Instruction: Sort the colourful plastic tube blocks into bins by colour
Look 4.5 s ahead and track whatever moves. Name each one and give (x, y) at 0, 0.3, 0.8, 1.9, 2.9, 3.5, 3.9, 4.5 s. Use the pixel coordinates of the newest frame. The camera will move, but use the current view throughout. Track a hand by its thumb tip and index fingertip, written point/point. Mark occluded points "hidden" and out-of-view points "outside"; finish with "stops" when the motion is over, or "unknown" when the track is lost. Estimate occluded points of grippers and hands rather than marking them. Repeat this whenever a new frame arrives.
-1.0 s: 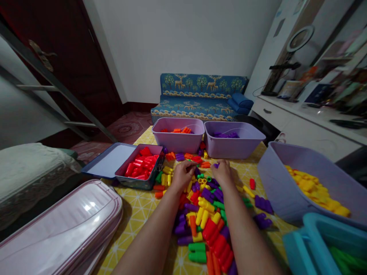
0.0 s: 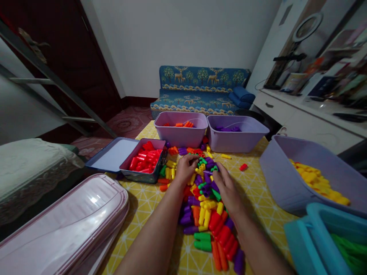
pile of mixed colourful tube blocks: (205, 200) (205, 199) (200, 184) (199, 185) (195, 182) (199, 188) (202, 183) (200, 184)
left hand: (197, 161)/(201, 158) (197, 161)/(201, 158) (196, 157)/(199, 156) (186, 151)/(180, 147) (177, 146)/(176, 148) (214, 174)/(209, 159) (207, 176)/(206, 167) (206, 177)/(215, 165)
right hand: (216, 175)/(219, 164) (205, 249)/(223, 209) (215, 181)/(220, 166) stops

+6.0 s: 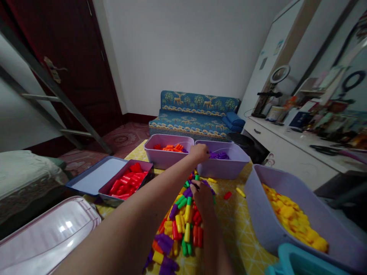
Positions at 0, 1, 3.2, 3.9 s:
left hand: (210, 154)/(208, 153) (180, 190)/(181, 177) (184, 188)/(185, 190) (180, 185)/(183, 185)
right hand: (193, 184)/(191, 180) (189, 186)/(188, 179) (198, 228)/(196, 207) (183, 186)/(185, 177)

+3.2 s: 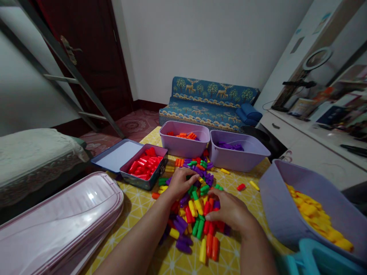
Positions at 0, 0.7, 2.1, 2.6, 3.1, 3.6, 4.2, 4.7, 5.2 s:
red tube block: hidden (196, 183) (204, 181) (195, 174) (158, 153) hidden hidden hidden hidden
left hand: (199, 176)/(199, 177) (196, 172)/(198, 173) (203, 182)/(203, 176) (194, 169)/(194, 166) (159, 155)/(163, 148) (192, 171)/(193, 163) (195, 178)/(197, 169) (195, 176)/(192, 167) (196, 173)/(197, 167)
right hand: (211, 214)/(209, 194) (198, 174)/(200, 165) (212, 169)/(210, 168) unknown

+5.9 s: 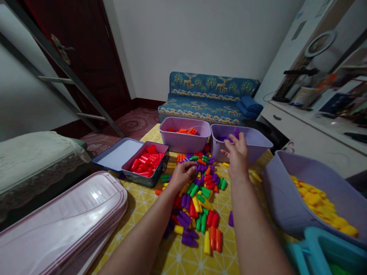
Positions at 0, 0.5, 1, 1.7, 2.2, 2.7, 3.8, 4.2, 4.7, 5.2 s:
green double tube block: hidden hidden hidden hidden hidden hidden (192, 171) (193, 171) (199, 174) (200, 168)
left hand: (196, 167)/(198, 165) (196, 168)/(198, 165) (196, 167)/(198, 165) (198, 169)/(200, 166) (199, 172)/(203, 168) (198, 171)/(202, 169) (199, 175)/(200, 159) (196, 166)/(194, 159) (201, 170)/(196, 158) (201, 170)/(199, 168)
right hand: (226, 141)/(240, 132) (219, 164)/(219, 158) (205, 168)/(203, 161) (213, 170)/(213, 163) (211, 169)/(210, 165) (364, 205)/(356, 176) (211, 165)/(205, 162) (208, 166)/(205, 163) (196, 176)/(196, 169) (206, 169)/(207, 166)

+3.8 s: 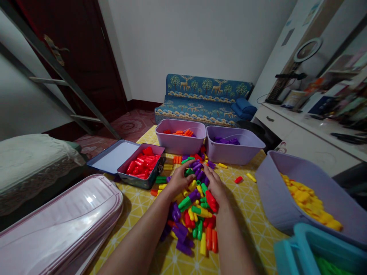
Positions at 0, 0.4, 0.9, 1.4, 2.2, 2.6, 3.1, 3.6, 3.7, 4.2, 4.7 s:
green double tube block: (189, 172) (189, 173) (195, 175) (196, 169) (197, 170) (196, 170) (339, 184) hidden hidden hidden hidden
left hand: (195, 176)/(196, 161) (192, 167)/(191, 160) (197, 171)/(192, 160) (197, 171)/(195, 169) (196, 172)/(195, 170) (197, 172)/(196, 170) (195, 170)/(195, 168) (193, 171)/(195, 169) (192, 171)/(193, 167) (195, 177)/(197, 168) (193, 176)/(193, 160)
right hand: (206, 166)/(201, 163) (203, 167)/(201, 164) (192, 177)/(192, 170) (202, 170)/(203, 167) (209, 170)/(208, 170) (198, 173)/(199, 168) (322, 189)/(318, 181) (225, 164)/(223, 163) (208, 170)/(209, 169) (197, 174)/(199, 165) (198, 174)/(196, 166)

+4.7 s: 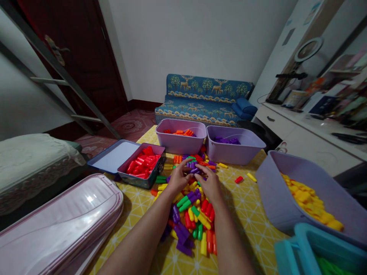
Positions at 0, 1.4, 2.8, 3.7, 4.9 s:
purple tube block: (194, 171) (203, 168) hidden hidden hidden
orange tube block: hidden hidden (193, 161) (187, 133) hidden
left hand: (193, 176)/(194, 160) (191, 165)/(193, 157) (194, 164)/(193, 162) (186, 142)/(190, 138) (188, 172)/(195, 159)
right hand: (198, 174)/(196, 165) (212, 168)/(212, 160) (198, 170)/(198, 160) (199, 169)/(200, 163) (197, 173)/(195, 163)

